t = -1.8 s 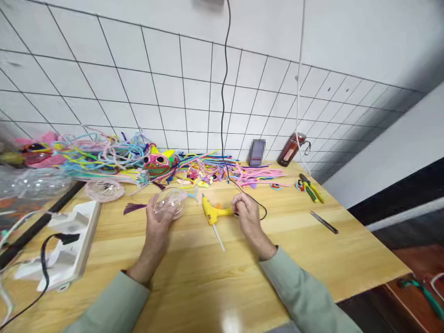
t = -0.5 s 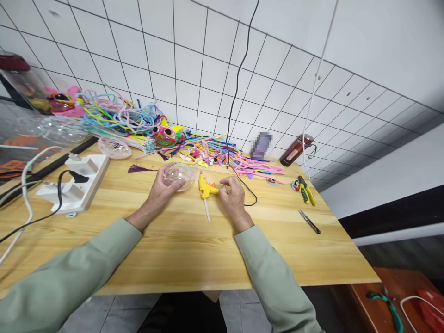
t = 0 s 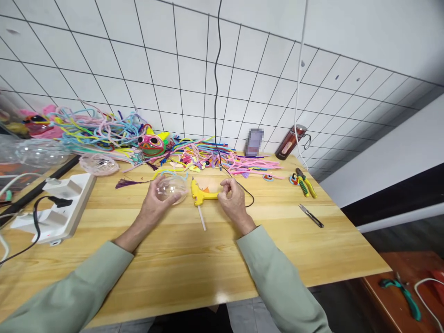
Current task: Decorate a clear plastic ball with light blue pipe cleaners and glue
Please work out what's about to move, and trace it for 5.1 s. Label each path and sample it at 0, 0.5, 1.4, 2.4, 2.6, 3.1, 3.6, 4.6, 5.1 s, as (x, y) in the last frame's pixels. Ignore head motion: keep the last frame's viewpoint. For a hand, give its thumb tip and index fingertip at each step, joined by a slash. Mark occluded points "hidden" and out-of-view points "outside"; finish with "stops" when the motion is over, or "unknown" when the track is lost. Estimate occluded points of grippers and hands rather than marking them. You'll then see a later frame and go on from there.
clear plastic half ball: (171, 189) (176, 195) (161, 224) (161, 224) (161, 224) (161, 224) (161, 224) (169, 193) (168, 197)
left hand: (181, 192)/(166, 176) (157, 179)/(158, 177) (179, 179)/(171, 185) (175, 176)/(176, 179) (174, 172)/(176, 174) (187, 194)/(189, 199) (154, 197)/(155, 190) (175, 195)/(163, 179) (174, 198)/(163, 179)
right hand: (223, 194)/(221, 186) (204, 188)/(212, 190) (176, 180)/(188, 180) (174, 181)/(167, 187) (175, 199)/(173, 203) (175, 208)/(171, 202) (200, 196)/(194, 194) (204, 198)/(197, 202) (200, 198)/(196, 200)

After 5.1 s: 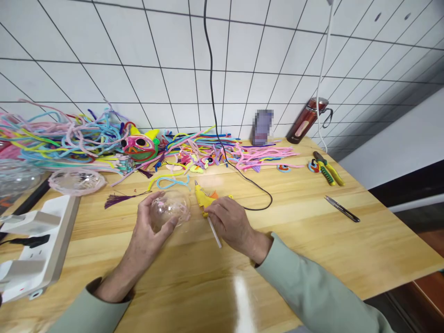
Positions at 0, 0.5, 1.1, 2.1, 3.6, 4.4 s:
clear plastic half ball: (170, 211) (170, 208) (171, 204) (179, 212) (190, 215) (186, 221)
yellow hot glue gun: (205, 199) (205, 201) (208, 201) (227, 199) stops
right hand: (209, 210)/(204, 213) (212, 208)/(207, 205) (219, 203)/(210, 195) (168, 250)/(183, 187) (187, 228)/(183, 197) (182, 239)/(179, 204)

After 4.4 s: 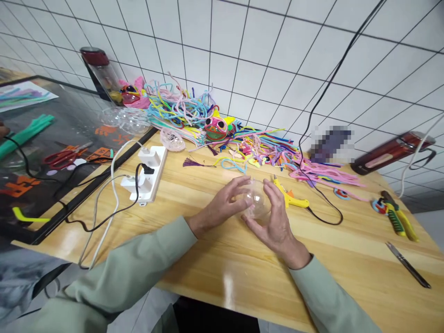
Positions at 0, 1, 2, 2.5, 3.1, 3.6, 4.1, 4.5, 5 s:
left hand: (252, 202)/(252, 178) (250, 205)/(251, 179) (247, 201)/(242, 200) (240, 201)/(240, 202) (240, 193)/(237, 194) (243, 198)/(243, 200) (240, 200)/(239, 200) stops
right hand: (245, 213)/(265, 184) (245, 212)/(261, 183) (246, 205)/(264, 181) (243, 205)/(264, 183) (245, 204)/(269, 182) (245, 204)/(267, 180) (244, 205)/(262, 183) stops

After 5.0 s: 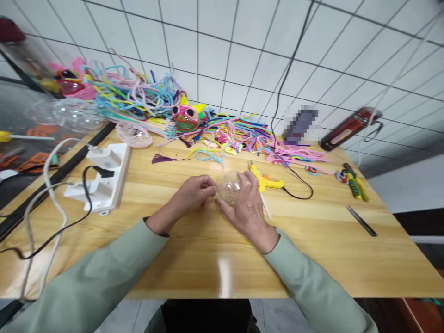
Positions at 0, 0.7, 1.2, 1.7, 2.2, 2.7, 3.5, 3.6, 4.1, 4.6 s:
left hand: (218, 190)/(217, 192) (219, 190)/(213, 192) (219, 190)/(214, 194) (203, 226)/(204, 220) (215, 191)/(208, 196) (211, 195)/(205, 199) (212, 191)/(205, 197) (211, 191)/(207, 198) stops
right hand: (220, 197)/(238, 171) (221, 197)/(231, 174) (221, 197)/(231, 175) (224, 194)/(244, 166) (217, 199)/(234, 173) (214, 201)/(228, 176) (215, 201)/(229, 175) (215, 200)/(229, 175) (216, 200)/(228, 174) (218, 198)/(232, 172)

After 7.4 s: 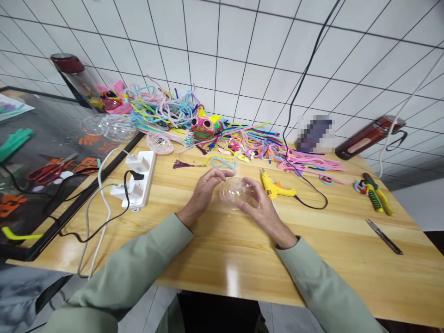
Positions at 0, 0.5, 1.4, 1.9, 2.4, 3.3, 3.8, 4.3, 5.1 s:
left hand: (222, 178)/(223, 181) (239, 193)/(236, 171) (237, 190)/(232, 174) (237, 193)/(230, 172) (243, 200)/(231, 166) (244, 210)/(244, 177) (244, 214)/(247, 181) (247, 224)/(242, 176) (245, 205)/(236, 170)
right hand: (235, 202)/(241, 179) (238, 202)/(243, 175) (258, 197)/(257, 187) (269, 194)/(264, 185) (261, 200)/(268, 173) (236, 216)/(250, 176) (239, 215)/(246, 176) (249, 201)/(247, 174) (280, 189)/(273, 184)

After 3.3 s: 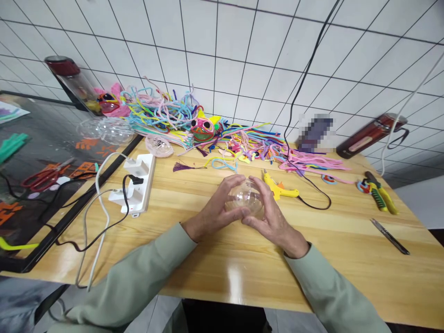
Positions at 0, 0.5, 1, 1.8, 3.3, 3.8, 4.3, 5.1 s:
clear plastic half ball: (244, 200) (244, 200) (245, 198) (236, 188) (243, 195) (239, 195) stops
left hand: (249, 214)/(248, 179) (249, 218)/(251, 183) (252, 228)/(245, 178) (249, 208)/(239, 171) (248, 212)/(240, 171) (247, 205)/(237, 175) (246, 203)/(239, 172) (182, 159)/(179, 155)
right hand: (240, 220)/(253, 178) (244, 218)/(249, 178) (253, 203)/(250, 176) (283, 190)/(276, 185) unknown

